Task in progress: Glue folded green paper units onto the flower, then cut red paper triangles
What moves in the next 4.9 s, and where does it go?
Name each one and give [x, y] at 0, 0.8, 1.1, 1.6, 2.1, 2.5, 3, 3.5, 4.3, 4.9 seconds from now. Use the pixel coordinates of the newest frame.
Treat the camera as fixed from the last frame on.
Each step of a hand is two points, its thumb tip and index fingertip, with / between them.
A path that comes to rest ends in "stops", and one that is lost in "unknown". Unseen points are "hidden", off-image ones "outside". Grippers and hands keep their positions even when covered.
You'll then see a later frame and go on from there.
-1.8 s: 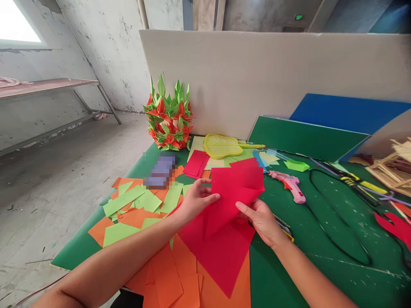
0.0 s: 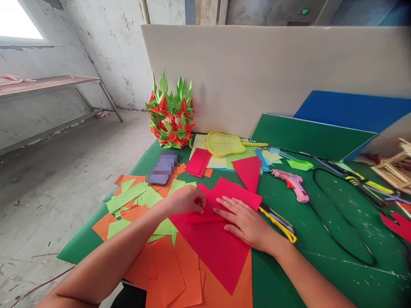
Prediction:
left hand: [202, 212]/[203, 211] [203, 213]/[206, 212] [202, 215]/[210, 208] [200, 217]/[209, 209] [200, 218]/[208, 208] [200, 216]/[209, 209] [198, 213]/[209, 209] [199, 213]/[209, 209] [199, 216]/[208, 208] [209, 228]/[210, 206]

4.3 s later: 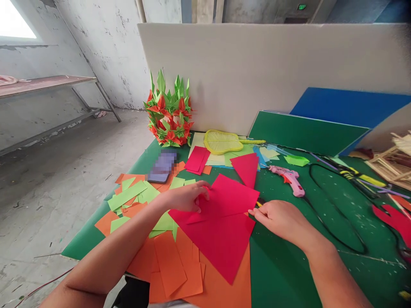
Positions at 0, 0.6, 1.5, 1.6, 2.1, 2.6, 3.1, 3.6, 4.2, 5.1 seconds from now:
red paper sheet (folded triangle): [226, 198] [227, 198] [232, 175] [233, 176] [230, 186] [216, 213] [217, 211] [220, 208] [219, 203] [223, 200]
left hand: [198, 212]/[207, 204] [208, 223]/[209, 202] [214, 190]/[201, 191] [214, 198]/[203, 193] [201, 185]/[206, 185] [195, 182]/[206, 184] [202, 188]/[216, 189] [216, 206]/[225, 196] [214, 184]/[221, 197] [216, 197]/[220, 197]
right hand: [253, 209]/[273, 228] [253, 193]/[251, 176] [249, 191]/[254, 177] [249, 190]/[252, 183] [250, 193]/[249, 190] [246, 208]/[234, 214] [245, 215]/[234, 213] [240, 215]/[235, 218] [238, 204]/[242, 211] [239, 201]/[242, 203]

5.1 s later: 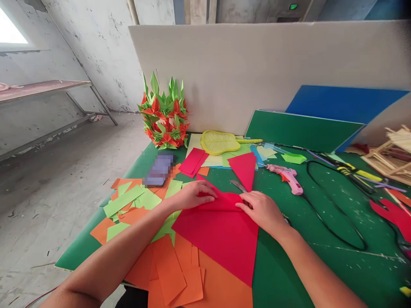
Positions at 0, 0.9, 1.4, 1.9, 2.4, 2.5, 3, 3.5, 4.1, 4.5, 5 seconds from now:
left hand: [214, 199]/[218, 199] [207, 199]/[217, 201] [207, 200]/[219, 202] [207, 201]/[226, 206] [205, 201]/[226, 206] [206, 201]/[226, 205] [206, 201]/[226, 205] [206, 201]/[226, 205] [214, 204]/[226, 208] [210, 204]/[222, 209] [216, 211]/[226, 207]
right hand: [238, 202]/[241, 204] [237, 200]/[244, 206] [237, 199]/[244, 205] [239, 200]/[238, 191] [253, 206]/[244, 211] [253, 207]/[244, 212] [249, 207]/[236, 210] [244, 210]/[230, 212] [228, 215]/[212, 212] [221, 217]/[197, 212] [242, 209]/[227, 212]

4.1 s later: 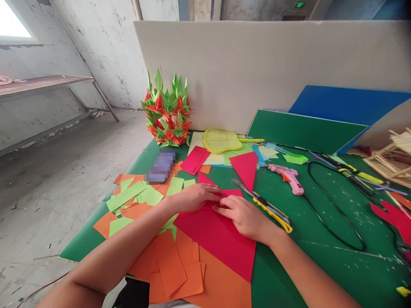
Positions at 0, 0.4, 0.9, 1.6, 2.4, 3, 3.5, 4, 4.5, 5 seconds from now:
yellow utility knife: [265, 206] [265, 206] [265, 206] [256, 199] [258, 199] [258, 203] [258, 204] [258, 206] [261, 208] [263, 208]
left hand: [215, 201]/[227, 206] [211, 201]/[222, 206] [217, 208]/[227, 205] [217, 210]/[224, 202] [220, 208]/[228, 208] [215, 208]/[221, 201] [215, 207]/[227, 198] stops
right hand: [229, 213]/[213, 209] [222, 214]/[198, 209] [243, 207]/[227, 210] [266, 203]/[257, 211] [261, 203]/[252, 197] [253, 205]/[246, 203] [257, 205]/[246, 201] [256, 207]/[246, 202] [259, 210]/[249, 204] [256, 212]/[254, 212]

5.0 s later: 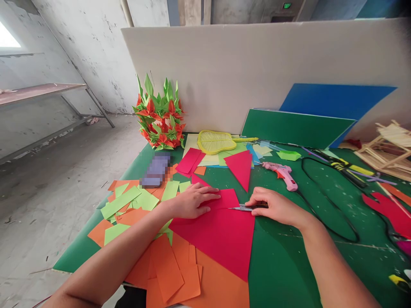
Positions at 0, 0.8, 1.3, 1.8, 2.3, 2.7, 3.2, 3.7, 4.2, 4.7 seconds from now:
yellow utility knife: [257, 207] [257, 210] [264, 198] [263, 201] [253, 207] [252, 208] [251, 209] [243, 211] [233, 214] [228, 216]
left hand: [211, 208]/[223, 198] [211, 208]/[224, 199] [210, 210]/[219, 189] [210, 209]/[222, 194] [211, 211]/[215, 199] [208, 208]/[216, 199] [206, 209]/[217, 199] [203, 200]/[219, 200] stops
right hand: [251, 211]/[249, 211] [250, 215]/[247, 214] [258, 199]/[257, 196] [256, 202]/[254, 199] [246, 211]/[243, 209] [245, 212]/[239, 209] [243, 213]/[237, 210] [236, 215]/[230, 211] [228, 218]/[222, 212] [222, 220]/[216, 214]

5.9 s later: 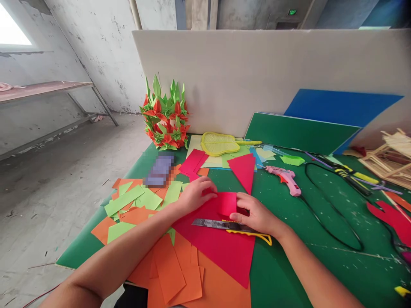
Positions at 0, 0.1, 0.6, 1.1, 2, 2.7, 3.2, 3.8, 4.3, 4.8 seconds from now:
red paper sheet (folded triangle): [222, 204] [222, 200] [245, 160] [245, 169] stops
large red paper sheet: [218, 236] [218, 236] [218, 236] [218, 236] [217, 231] [230, 214] [226, 222] [225, 225] [226, 225] [229, 227]
yellow utility knife: [232, 228] [232, 228] [232, 228] [232, 228] [248, 197] stops
left hand: [215, 194]/[216, 194] [213, 189]/[214, 192] [188, 169]/[194, 164] [197, 176]/[199, 166] [205, 197]/[205, 193] [205, 182]/[202, 174] [208, 183]/[201, 176] [211, 184]/[207, 185] [212, 188]/[206, 187] [215, 191]/[208, 186]
right hand: [229, 215]/[223, 211] [231, 212]/[226, 210] [261, 180]/[253, 172] [235, 226]/[225, 203] [246, 199]/[241, 188] [238, 198]/[237, 191] [243, 191]/[241, 188] [219, 212]/[210, 208] [220, 211]/[213, 204] [224, 204]/[222, 187]

